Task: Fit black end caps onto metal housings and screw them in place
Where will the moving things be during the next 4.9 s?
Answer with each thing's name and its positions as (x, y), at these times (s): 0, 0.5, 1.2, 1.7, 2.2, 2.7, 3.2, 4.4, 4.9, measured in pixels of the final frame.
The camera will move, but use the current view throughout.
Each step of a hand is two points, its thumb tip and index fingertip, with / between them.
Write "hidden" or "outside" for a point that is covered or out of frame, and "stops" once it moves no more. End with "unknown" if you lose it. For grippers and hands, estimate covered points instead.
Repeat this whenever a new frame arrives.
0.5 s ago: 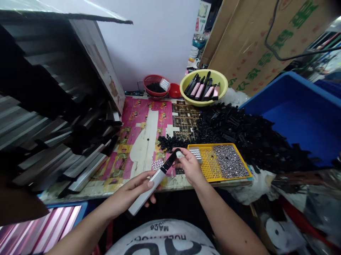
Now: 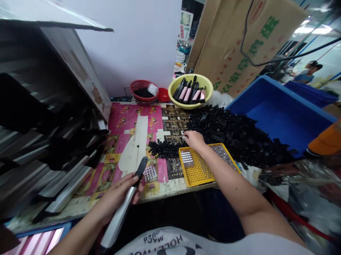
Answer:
silver metal housing with black tip: (124, 205) (134, 202) (167, 181) (145, 209) (152, 209) (138, 212) (154, 210) (158, 203) (157, 207)
orange electric screwdriver: (326, 140) (326, 140) (326, 140) (326, 140) (326, 140) (326, 112) (327, 77) (228, 125) (229, 125)
left hand: (140, 176)/(142, 184) (150, 176)/(153, 175) (171, 182)/(171, 170) (164, 181)/(169, 167) (176, 181)/(177, 178) (166, 179)/(167, 179) (178, 175)/(174, 174) (178, 172)/(178, 171) (179, 172)/(177, 171)
right hand: (185, 138)/(183, 138) (166, 159)/(160, 156) (194, 157)/(189, 153) (217, 140)/(215, 134) (179, 168)/(177, 161) unknown

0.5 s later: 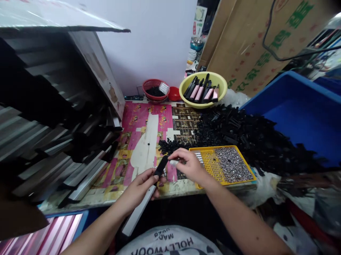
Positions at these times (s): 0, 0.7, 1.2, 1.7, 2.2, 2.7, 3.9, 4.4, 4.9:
silver metal housing with black tip: (144, 198) (176, 181) (155, 207) (162, 208) (147, 209) (162, 208) (166, 202) (166, 206) (165, 207)
orange electric screwdriver: outside outside outside outside outside outside (245, 127) stops
left hand: (160, 175)/(162, 173) (181, 183)/(180, 170) (173, 180)/(178, 166) (186, 182)/(187, 179) (175, 179)/(176, 178) (187, 176)/(184, 174) (188, 173)/(187, 171) stops
right hand: (176, 158)/(170, 156) (205, 159)/(200, 155) (230, 142)/(228, 135) (188, 168)/(186, 161) unknown

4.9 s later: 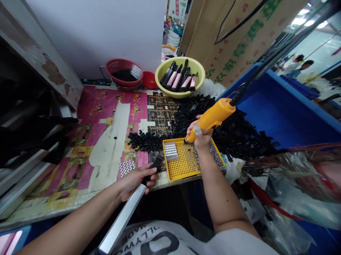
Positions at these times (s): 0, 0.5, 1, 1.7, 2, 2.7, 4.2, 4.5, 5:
silver metal housing with black tip: (128, 210) (127, 211) (128, 211) (126, 183) (141, 146) (167, 123) (165, 119) (167, 114) (168, 117)
silver metal housing with black tip: hidden hidden hidden hidden hidden hidden (83, 189) (78, 193) (70, 201)
orange electric screwdriver: (212, 119) (186, 135) (188, 134) (247, 113) stops
left hand: (158, 169)/(158, 167) (158, 171)/(157, 168) (158, 171)/(159, 168) (134, 145)/(143, 145) (121, 144)/(128, 138) (43, 182)/(38, 167) (97, 185)/(96, 166) unknown
right hand: (195, 127)/(199, 117) (172, 154)/(165, 137) (177, 145)/(173, 134) (190, 163)/(208, 137) (138, 148)/(141, 133) (164, 123)/(169, 116) (142, 133)/(147, 132) (164, 120)/(170, 114) (166, 122)/(173, 118)

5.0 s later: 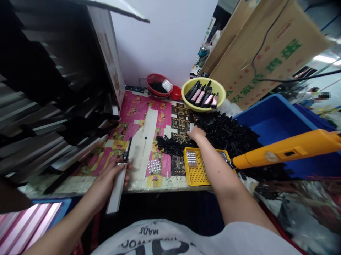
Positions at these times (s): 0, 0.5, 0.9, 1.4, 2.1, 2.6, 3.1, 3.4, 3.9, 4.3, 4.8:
silver metal housing with black tip: (118, 182) (130, 181) (127, 183) (145, 185) (141, 190) (145, 190) (139, 193) (132, 195) (138, 202) (141, 196) (139, 189)
left hand: (128, 166)/(128, 161) (134, 166)/(141, 168) (135, 166)/(145, 168) (149, 172)/(150, 166) (146, 169)/(155, 175) (152, 172)/(156, 175) (150, 173)/(151, 173) (144, 170)/(148, 176) (150, 172)/(155, 180) (154, 174)/(156, 180) (151, 177)/(150, 172)
right hand: (188, 131)/(195, 128) (163, 165)/(159, 164) (156, 165)/(155, 163) (155, 165)/(156, 164) (157, 167)/(159, 167) (157, 168)/(160, 166) (156, 182)/(153, 169) (176, 160)/(172, 159) (167, 161)/(166, 160) (162, 159)/(159, 155) (217, 137)/(213, 135)

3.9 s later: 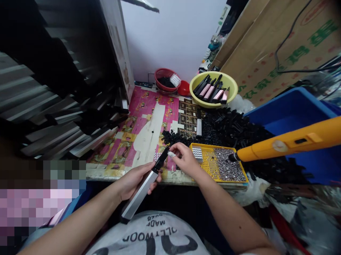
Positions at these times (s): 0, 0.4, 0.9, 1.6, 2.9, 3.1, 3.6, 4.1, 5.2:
silver metal housing with black tip: (144, 188) (148, 183) (148, 177) (163, 186) (163, 195) (164, 193) (165, 194) (163, 194) (170, 171)
orange electric screwdriver: (288, 143) (288, 143) (288, 143) (288, 143) (262, 136) (266, 145) (238, 143) (236, 147) (327, 146)
left hand: (156, 162)/(160, 171) (160, 164)/(162, 170) (157, 167)/(156, 163) (183, 170)/(185, 166) (187, 166)/(185, 163) (186, 166)/(186, 163) (187, 168)/(187, 164) (187, 168)/(186, 164) (170, 137)/(176, 135)
right hand: (173, 153)/(171, 152) (167, 151)/(165, 147) (226, 133)/(221, 131) (193, 157)/(189, 153) (244, 137)/(246, 131) (239, 149)/(227, 134) (221, 150)/(215, 140) (219, 154)/(211, 142) (192, 172)/(193, 152)

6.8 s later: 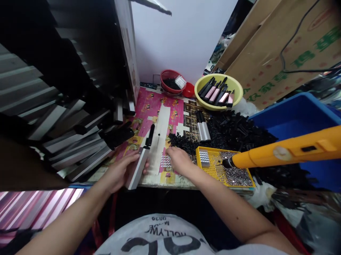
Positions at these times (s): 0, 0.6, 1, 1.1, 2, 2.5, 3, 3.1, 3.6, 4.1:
silver metal housing with black tip: (141, 163) (152, 171) (166, 178) (166, 179) (154, 183) (154, 185) (147, 187) (146, 189) (158, 190) (185, 186)
left hand: (141, 157)/(145, 152) (154, 157)/(163, 161) (172, 169)/(168, 164) (173, 170)/(168, 165) (166, 159)/(170, 166) (166, 160)/(171, 169) (158, 163)/(164, 166) (158, 163)/(165, 166) (168, 163)/(172, 169) (194, 181)/(190, 179)
right hand: (173, 158)/(166, 155) (172, 156)/(173, 149) (175, 159)/(180, 153) (176, 160)/(181, 153) (189, 154)/(185, 153) (185, 150)/(184, 149) (181, 150)/(176, 149) (179, 149)/(175, 148) (180, 154)/(177, 145) (209, 168)/(207, 164)

